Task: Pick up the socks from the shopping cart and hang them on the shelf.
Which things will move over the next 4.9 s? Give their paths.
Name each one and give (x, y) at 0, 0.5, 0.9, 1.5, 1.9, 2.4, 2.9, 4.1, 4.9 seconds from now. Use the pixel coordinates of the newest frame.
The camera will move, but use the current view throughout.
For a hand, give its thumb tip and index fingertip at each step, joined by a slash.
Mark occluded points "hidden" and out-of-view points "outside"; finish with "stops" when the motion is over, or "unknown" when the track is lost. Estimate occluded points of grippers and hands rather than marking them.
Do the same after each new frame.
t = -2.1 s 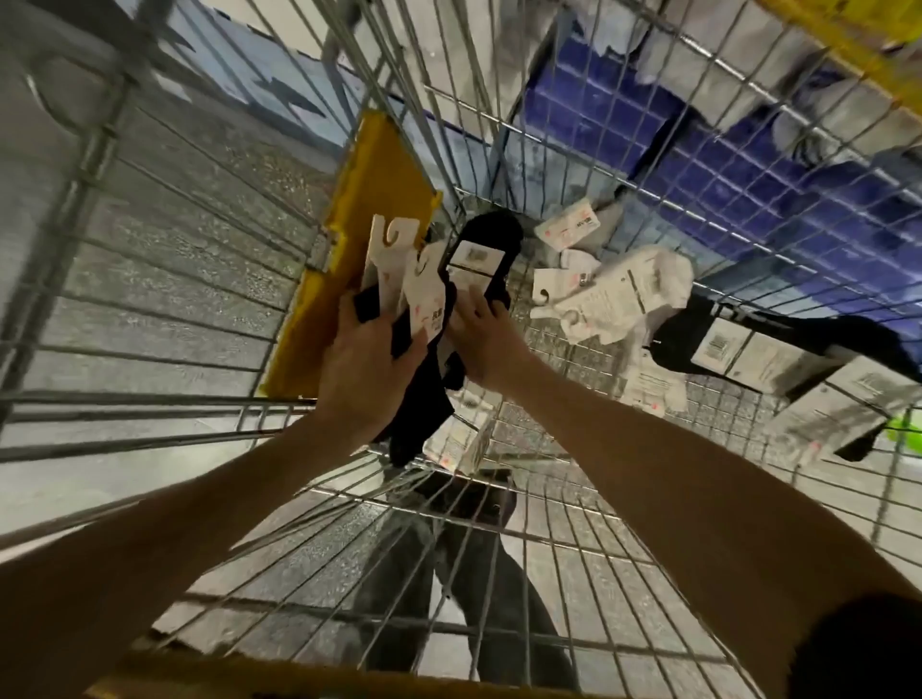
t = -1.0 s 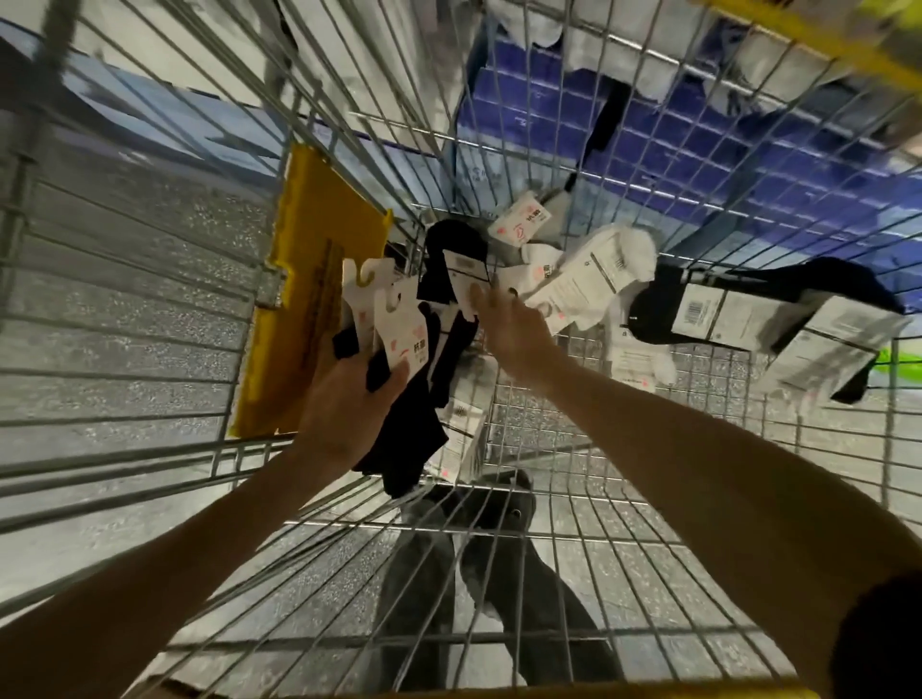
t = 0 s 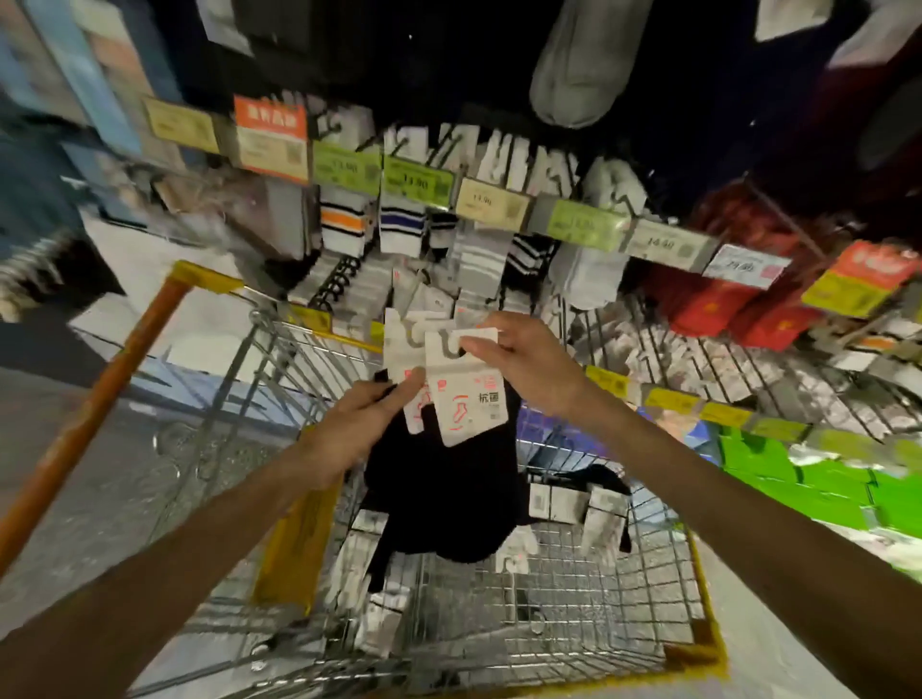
black sock pack with white card: (473, 461) (702, 397) outside (622, 25) (499, 44) outside outside outside outside
black sock pack with white card: (418, 468) (547, 410) (675, 266) (462, 176) (413, 132) (423, 115) (415, 51) (384, 47) (404, 73)
black sock pack with white card: (386, 454) (502, 383) (618, 236) (395, 115) (354, 108) (373, 98) (366, 37) (332, 27) (349, 50)
left hand: (425, 382)/(434, 406) (630, 298)/(599, 302) (850, 79)/(756, 106) outside/(528, 35) outside/(462, 61) (455, 39)/(459, 36) outside outside (430, 7)/outside
right hand: (453, 344)/(469, 358) (628, 161)/(630, 206) (819, 77)/(775, 86) (565, 48)/(573, 66) (488, 33)/(534, 76) (513, 10)/(547, 3) outside outside outside

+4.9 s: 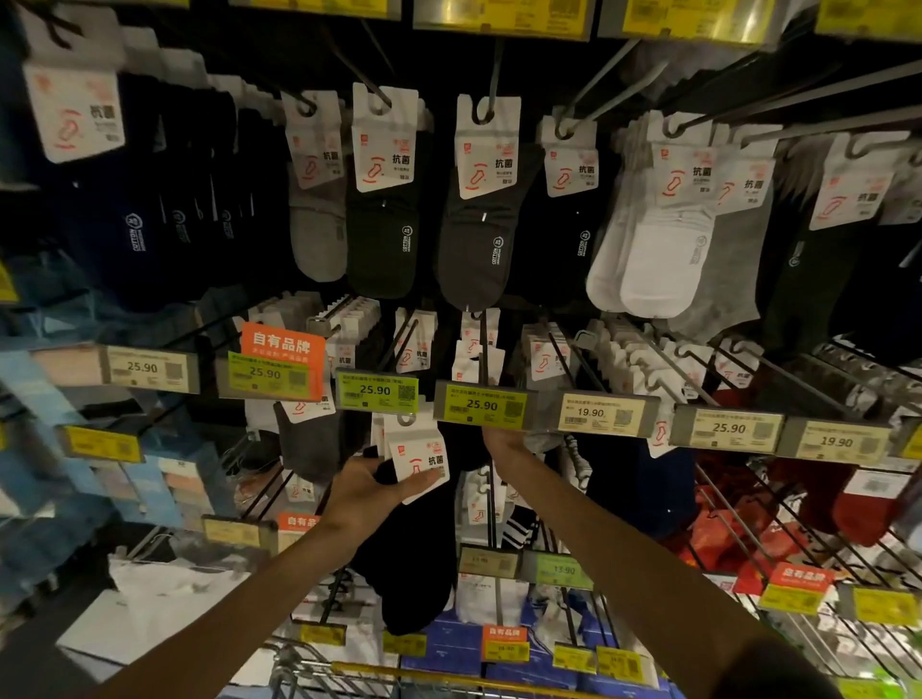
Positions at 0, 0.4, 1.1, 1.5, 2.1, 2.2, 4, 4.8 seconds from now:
black sock pack with white card: (418, 526) (432, 553) (477, 604) (472, 586) (460, 536) (459, 535) (477, 379) (479, 363)
black sock pack with white card: (377, 519) (390, 547) (414, 588) (414, 566) (403, 517) (402, 517) (419, 504) (457, 523)
left hand: (433, 479)/(422, 461) (442, 493)/(442, 488) (471, 540)/(471, 530) (461, 541)/(456, 538) (451, 480)/(438, 475) (452, 477)/(440, 472) (421, 488)/(442, 473) (460, 524)/(455, 480)
right hand: (517, 410)/(499, 407) (482, 460)/(464, 468) (484, 529)/(502, 495) (488, 459)/(479, 454) (479, 419)/(478, 414) (479, 418)/(482, 415) (472, 422)/(471, 425) (480, 432)/(475, 438)

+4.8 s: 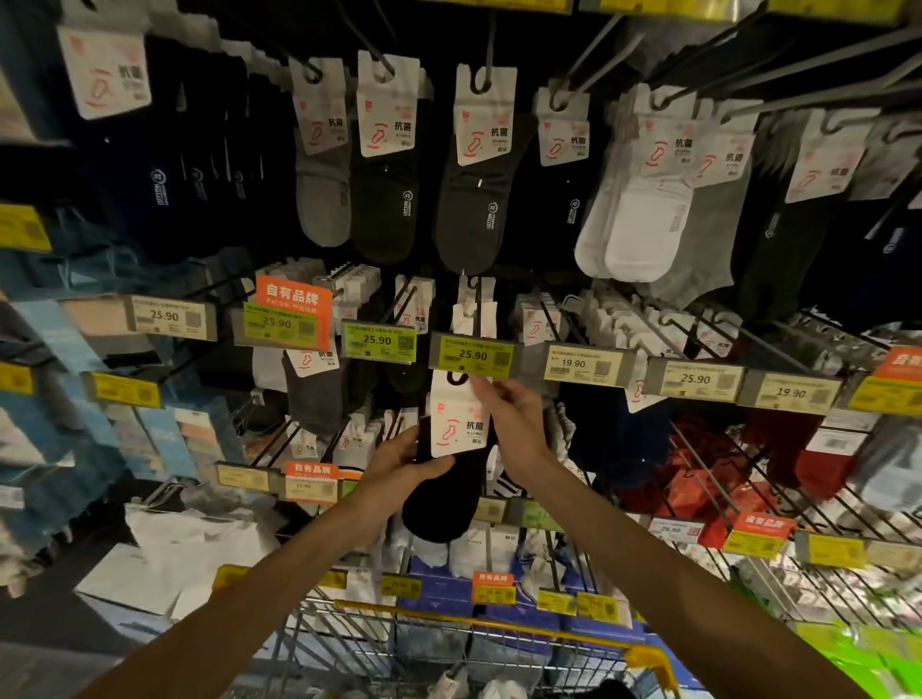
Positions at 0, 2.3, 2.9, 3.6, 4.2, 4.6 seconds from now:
black sock pack with white card: (449, 461) hidden (473, 327) hidden hidden hidden

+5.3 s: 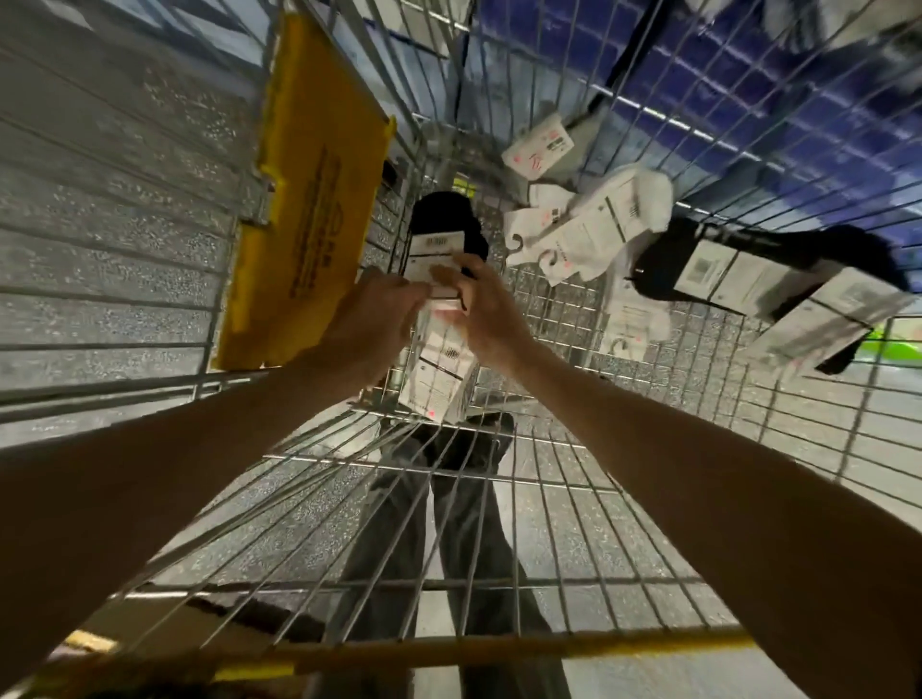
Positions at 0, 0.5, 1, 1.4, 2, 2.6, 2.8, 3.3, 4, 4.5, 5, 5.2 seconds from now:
black sock pack with white card: (441, 259) (465, 345) (486, 352) (447, 332) (399, 316) (400, 298) (398, 281) (836, 26) hidden hidden hidden hidden
black sock pack with white card: hidden (428, 345) (442, 352) (396, 333) (368, 308) (358, 282) (348, 257) hidden hidden hidden hidden hidden
grey sock pack with white card: (439, 368) hidden hidden hidden (446, 361) (511, 344) (558, 331) outside hidden hidden hidden hidden
left hand: (411, 306)/(423, 289) (481, 290)/(470, 261) (511, 354)/(472, 299) (474, 322)/(388, 214) (409, 301)/(419, 271) (410, 288)/(416, 253) (404, 270)/(414, 232) unknown
right hand: (444, 313)/(436, 270) (483, 315)/(487, 302) (501, 297)/(473, 299) (499, 277)/(456, 291) (449, 322)/(433, 317) (529, 345)/(520, 323) (583, 323)/(550, 326) unknown

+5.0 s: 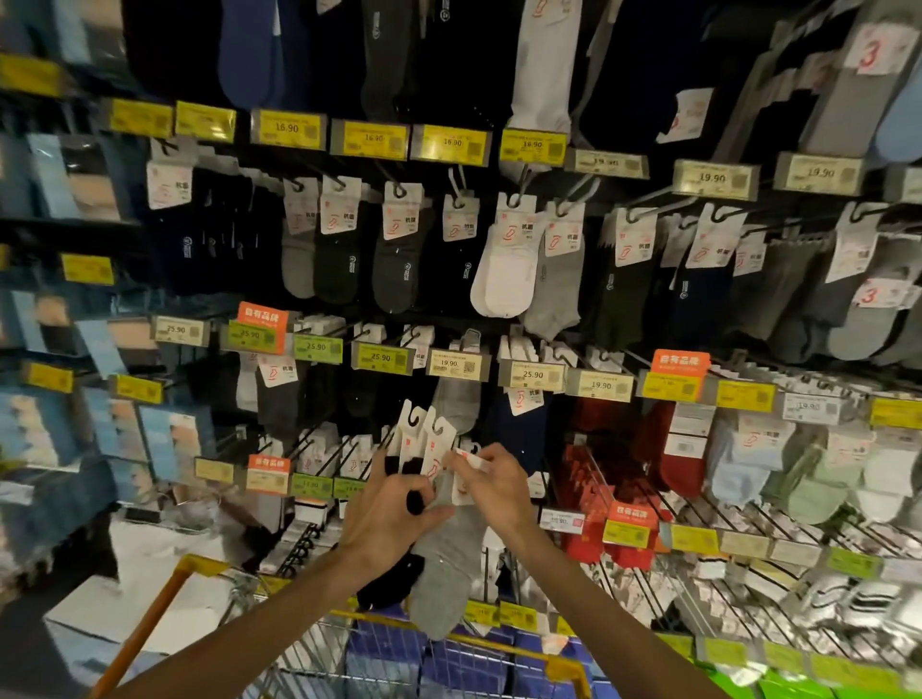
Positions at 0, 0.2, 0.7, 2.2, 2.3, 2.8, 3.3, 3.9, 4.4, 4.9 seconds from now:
black sock pack with white card: (406, 519) (412, 514) (402, 523) (377, 447) (382, 449) (389, 449) (395, 446) (397, 445) (400, 437) (386, 447)
black sock pack with white card: (382, 516) (386, 511) (376, 517) (353, 441) (358, 442) (363, 444) (369, 441) (371, 441) (375, 432) (360, 443)
grey sock pack with white card: (451, 548) (455, 544) (450, 534) (443, 435) (443, 433) (447, 425) (449, 429) (453, 429) (453, 398) (454, 370)
left hand: (455, 507)/(425, 515) (459, 502)/(430, 508) (439, 505)/(423, 511) (396, 436)/(397, 420) (399, 434)/(401, 417) (404, 433)/(406, 427) (410, 428)/(412, 419) (409, 428)/(413, 421) (406, 424)/(416, 410) (388, 432)/(372, 381)
right hand: (442, 452)/(466, 464) (454, 451)/(473, 460) (455, 457)/(455, 455) (455, 390)/(453, 384) (454, 390)/(453, 386) (456, 389)/(461, 378) (458, 387)/(464, 379) (464, 385)/(463, 375) unknown

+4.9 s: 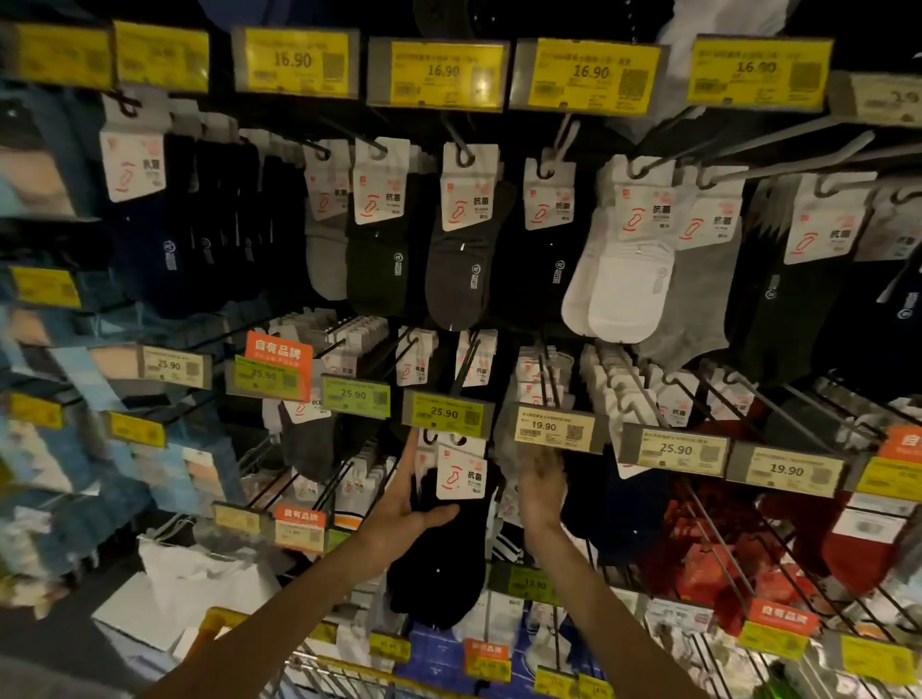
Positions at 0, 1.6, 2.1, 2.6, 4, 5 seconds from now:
black sock pack with white card: (451, 533) (413, 506) (440, 429) (459, 376) (459, 376) hidden
black sock pack with white card: (415, 526) (376, 502) (367, 496) (383, 510) (429, 513) (460, 401)
left hand: (453, 511)/(428, 431) (413, 466)/(407, 458) (377, 477)/(385, 457) (390, 487)/(358, 418) (434, 491)/(420, 429) (433, 430)/(434, 434)
right hand: (521, 441)/(524, 439) (450, 433)/(459, 417) unknown

